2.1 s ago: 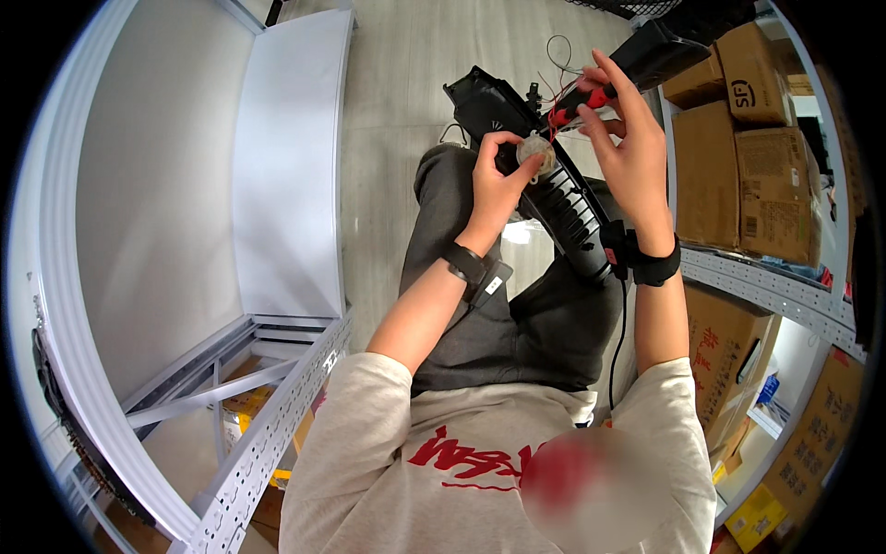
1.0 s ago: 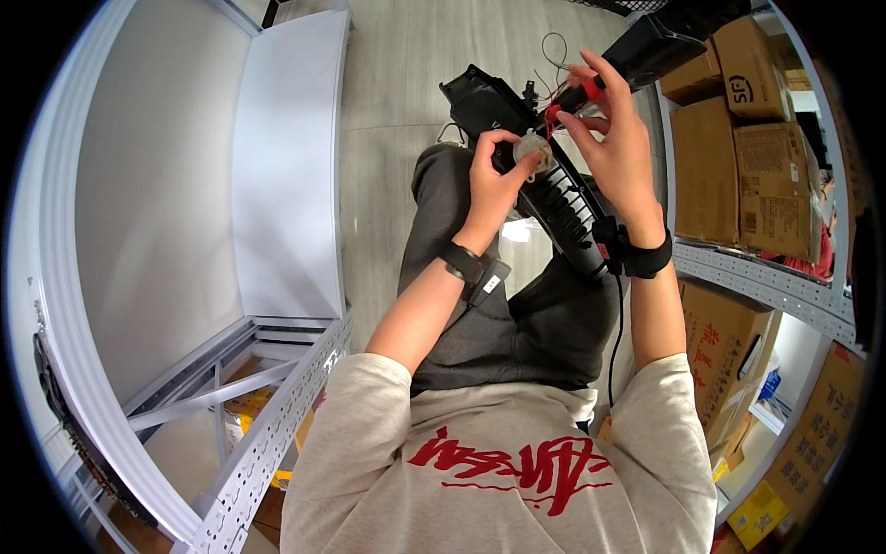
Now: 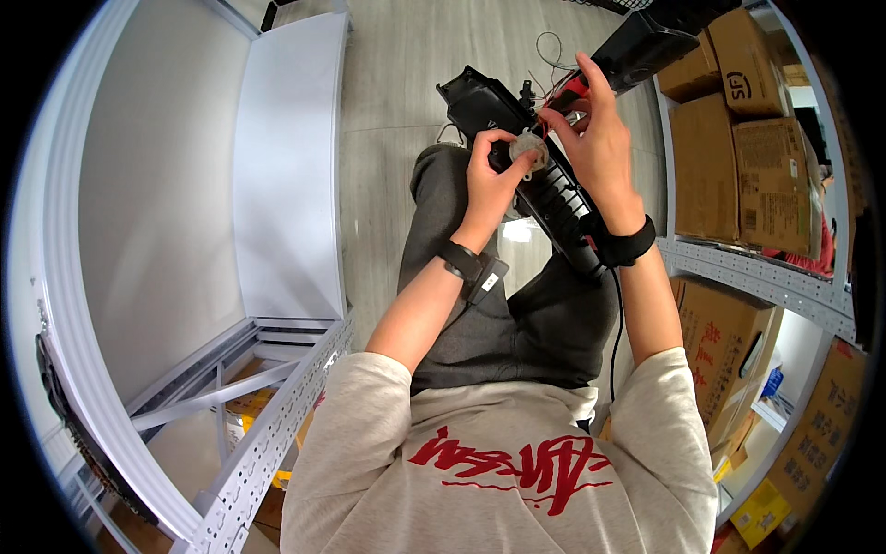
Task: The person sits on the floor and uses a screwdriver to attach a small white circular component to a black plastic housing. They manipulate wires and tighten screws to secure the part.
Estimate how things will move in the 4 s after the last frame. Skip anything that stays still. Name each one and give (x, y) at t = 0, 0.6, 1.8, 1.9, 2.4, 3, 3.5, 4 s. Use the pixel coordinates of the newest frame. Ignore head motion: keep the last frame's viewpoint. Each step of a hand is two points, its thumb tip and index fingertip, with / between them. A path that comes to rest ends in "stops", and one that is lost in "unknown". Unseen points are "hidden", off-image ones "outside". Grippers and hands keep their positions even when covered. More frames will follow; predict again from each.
left hand: (532, 156)/(513, 141) (531, 157)/(515, 141) (533, 158)/(515, 140) (533, 158)/(511, 132) (537, 158)/(489, 110) stops
right hand: (549, 115)/(578, 53) (545, 112)/(575, 54) (549, 108)/(581, 52) (549, 108)/(580, 50) (550, 109)/(581, 52) (563, 104)/(615, 46) (549, 113)/(589, 52) (548, 107)/(594, 52)

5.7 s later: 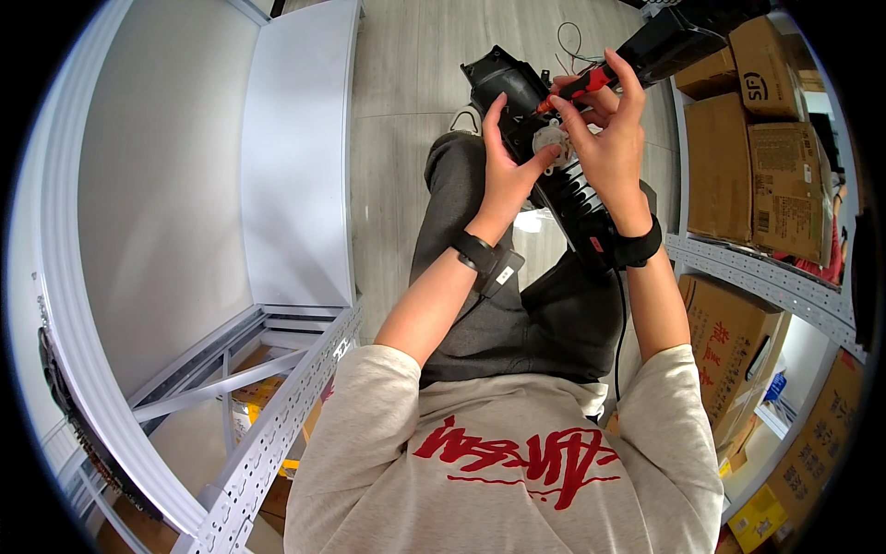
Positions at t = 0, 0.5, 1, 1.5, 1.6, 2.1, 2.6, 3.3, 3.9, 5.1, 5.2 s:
red and black screwdriver: (569, 91) (565, 86) (564, 87) (567, 88) (567, 88) (567, 90) (578, 88) (584, 89) (603, 110) (609, 121) (611, 121)
left hand: (553, 152)/(503, 96) (555, 150)/(503, 95) (559, 150)/(506, 97) (558, 150)/(506, 97) (558, 150)/(506, 98) (559, 150)/(506, 96) (556, 152)/(504, 94) (559, 150)/(511, 98) (542, 136)/(535, 118) stops
right hand: (558, 102)/(604, 53) (552, 96)/(595, 50) (552, 97)/(595, 53) (555, 98)/(600, 53) (555, 98)/(600, 54) (555, 100)/(601, 55) (564, 96)/(614, 55) (570, 95)/(625, 57) (586, 114)/(650, 77) (597, 122)/(656, 99) (598, 122)/(657, 101)

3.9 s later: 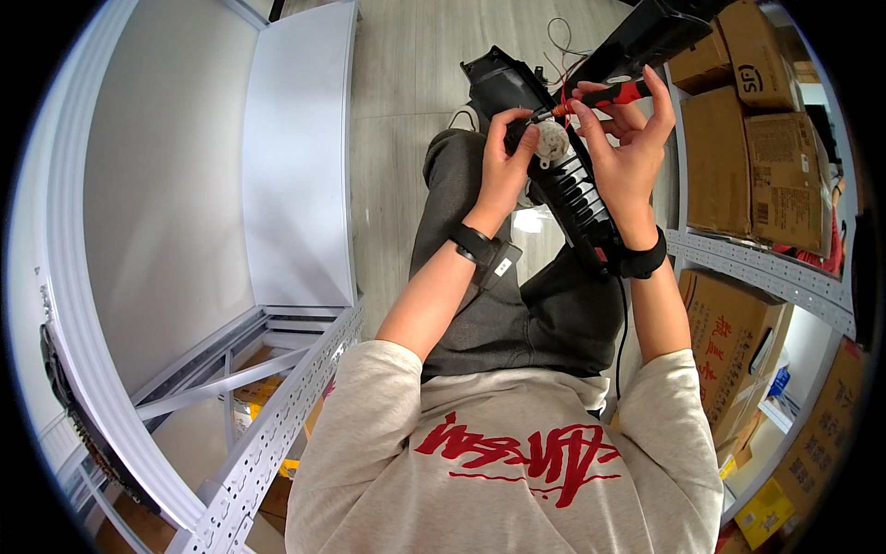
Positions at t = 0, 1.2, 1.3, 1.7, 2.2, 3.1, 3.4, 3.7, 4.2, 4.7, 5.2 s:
red and black screwdriver: (595, 100) (602, 111) (604, 111) (641, 137) (601, 153) (579, 127) (583, 123) (586, 124) (575, 124) (570, 122) (571, 117)
white round timer with red wires: (550, 140) (545, 139) (546, 139) (541, 132) (540, 132) (538, 127) stops
right hand: (578, 105)/(639, 66) (591, 112)/(648, 89) (591, 113)/(649, 90) (622, 139)/(687, 120) (585, 160)/(637, 130) (558, 148)/(595, 96) (565, 137)/(600, 90) (565, 136)/(603, 91) (551, 140)/(585, 87) (545, 141)/(578, 82) (552, 135)/(582, 80)

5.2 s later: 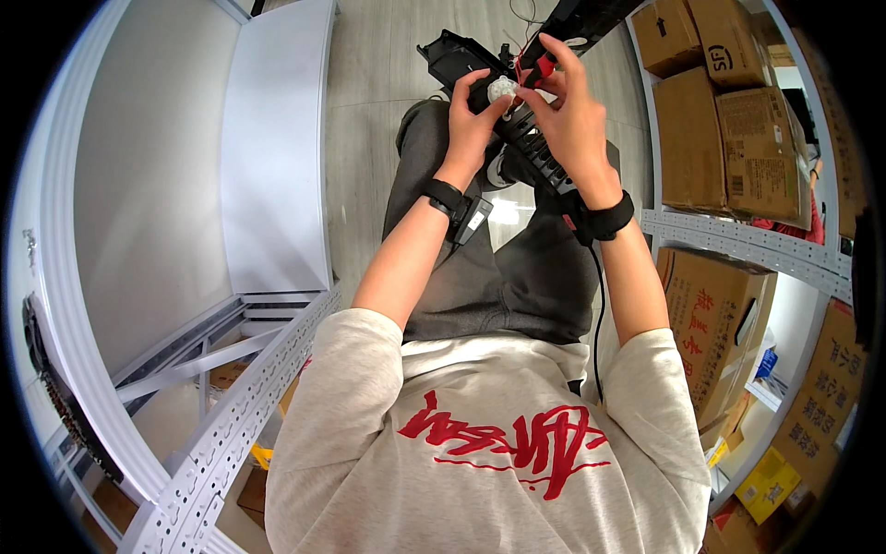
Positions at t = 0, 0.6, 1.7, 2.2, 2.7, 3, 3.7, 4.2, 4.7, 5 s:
red and black screwdriver: (537, 73) (538, 77) (546, 77) (599, 88) (559, 108) (586, 94) (538, 99) (519, 102) (550, 91) (577, 87)
black plastic housing: (511, 120) (511, 122) (513, 120) (514, 117) (509, 111) (509, 112) (481, 103) stops
white round timer with red wires: (503, 93) (503, 93) (505, 92) (502, 92) (495, 88) (495, 92) (466, 75) (468, 84) (468, 81) (464, 77)
black switch block with grey buttons: (505, 55) (505, 55) (505, 55) (505, 55) (505, 55) (505, 55) (505, 55) (532, 69) (535, 82) (531, 82)
left hand: (509, 101)/(491, 75) (510, 102)/(491, 77) (508, 100)/(487, 70) (504, 99)/(420, 67) (495, 93)/(452, 65) (495, 96)/(461, 71) (465, 77)/(443, 62) (466, 84)/(448, 69) (467, 83)/(448, 68) (463, 77)/(448, 67)
right hand: (521, 93)/(546, 39) (526, 91)/(552, 37) (530, 92)/(560, 38) (589, 93)/(604, 53) (564, 124)/(563, 93) (582, 101)/(586, 75) (535, 109)/(530, 92) (516, 105)/(518, 93) (536, 95)/(530, 89) (565, 90)/(553, 83)

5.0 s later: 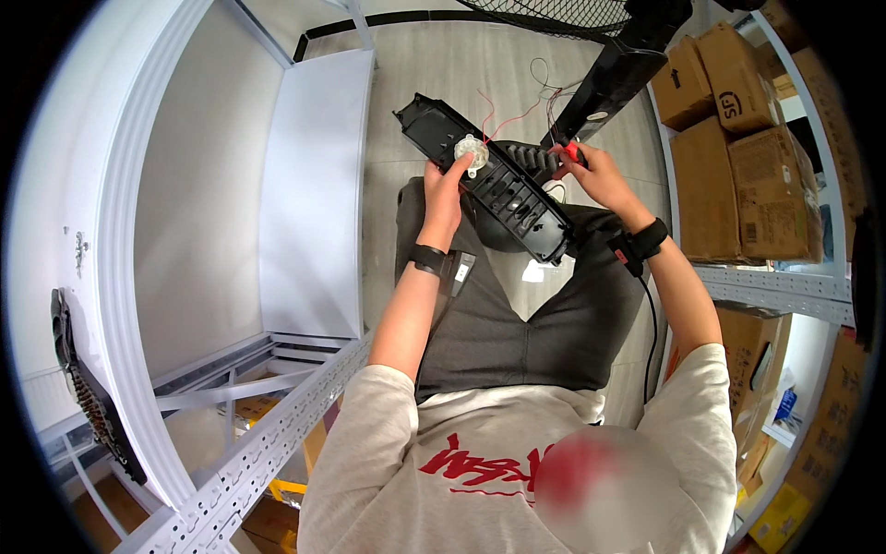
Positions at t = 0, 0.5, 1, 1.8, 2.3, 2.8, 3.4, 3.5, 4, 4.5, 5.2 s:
red and black screwdriver: (576, 154) (586, 150) (569, 160) (569, 165) (570, 166) (562, 174) (572, 181) (573, 188) (565, 195) (560, 201) (557, 204)
black plastic housing: (486, 177) (494, 179) (513, 184) (507, 182) (507, 181) (504, 178) (501, 178) (495, 174) (487, 164) stops
white round timer with red wires: (471, 152) (470, 151) (488, 153) (487, 159) (487, 158) (487, 156) (486, 148) (483, 148) (472, 142) stops
black switch block with grey buttons: (527, 158) (537, 154) (507, 161) (506, 169) (505, 169) (502, 172) (504, 176) (503, 186) (498, 193) (498, 185) (503, 185)
left hand: (468, 153)/(456, 142) (468, 152)/(454, 128) (482, 148)/(494, 145) (501, 161)/(498, 144) (503, 163)/(496, 141) (506, 166)/(495, 143) (478, 149)/(482, 135) (476, 149)/(477, 132) (471, 150)/(464, 130) stops
right hand: (564, 159)/(553, 152) (567, 152)/(554, 144) (549, 164)/(539, 158) (543, 175)/(551, 159) (543, 176)/(550, 154) (537, 184)/(544, 155) (547, 186)/(547, 153) (553, 190)/(549, 156) (551, 204)/(547, 177) (558, 204)/(545, 178) (562, 208)/(540, 179)

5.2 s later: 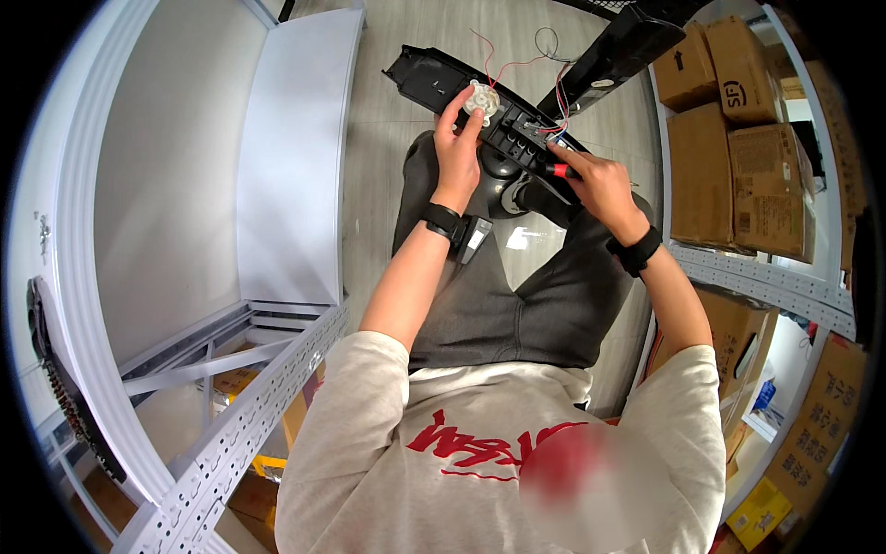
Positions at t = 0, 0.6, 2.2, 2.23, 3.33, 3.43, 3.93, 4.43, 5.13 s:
red and black screwdriver: (566, 172) (606, 151) (565, 150) (564, 149) (597, 133) (613, 129) (560, 77) (524, 76) (497, 69)
white round timer with red wires: (480, 101) (478, 100) (464, 88) (463, 88) (460, 86) (466, 87) (475, 90) stops
black switch block with grey buttons: (529, 140) (531, 150) (516, 148) (515, 148) (512, 146) (513, 149) (516, 156) stops
left hand: (478, 111)/(468, 89) (475, 110)/(465, 87) (499, 126)/(461, 97) (499, 125)/(460, 97) (499, 122)/(464, 98) (502, 123)/(467, 98) (508, 128)/(474, 100) stops
right hand: (570, 177)/(551, 145) (575, 154)/(581, 131) (540, 161)/(552, 162) (539, 160)/(552, 161) (576, 131)/(591, 136) (587, 124)/(602, 120) (551, 77)/(549, 70) (517, 79)/(513, 68) (492, 75)/(488, 60)

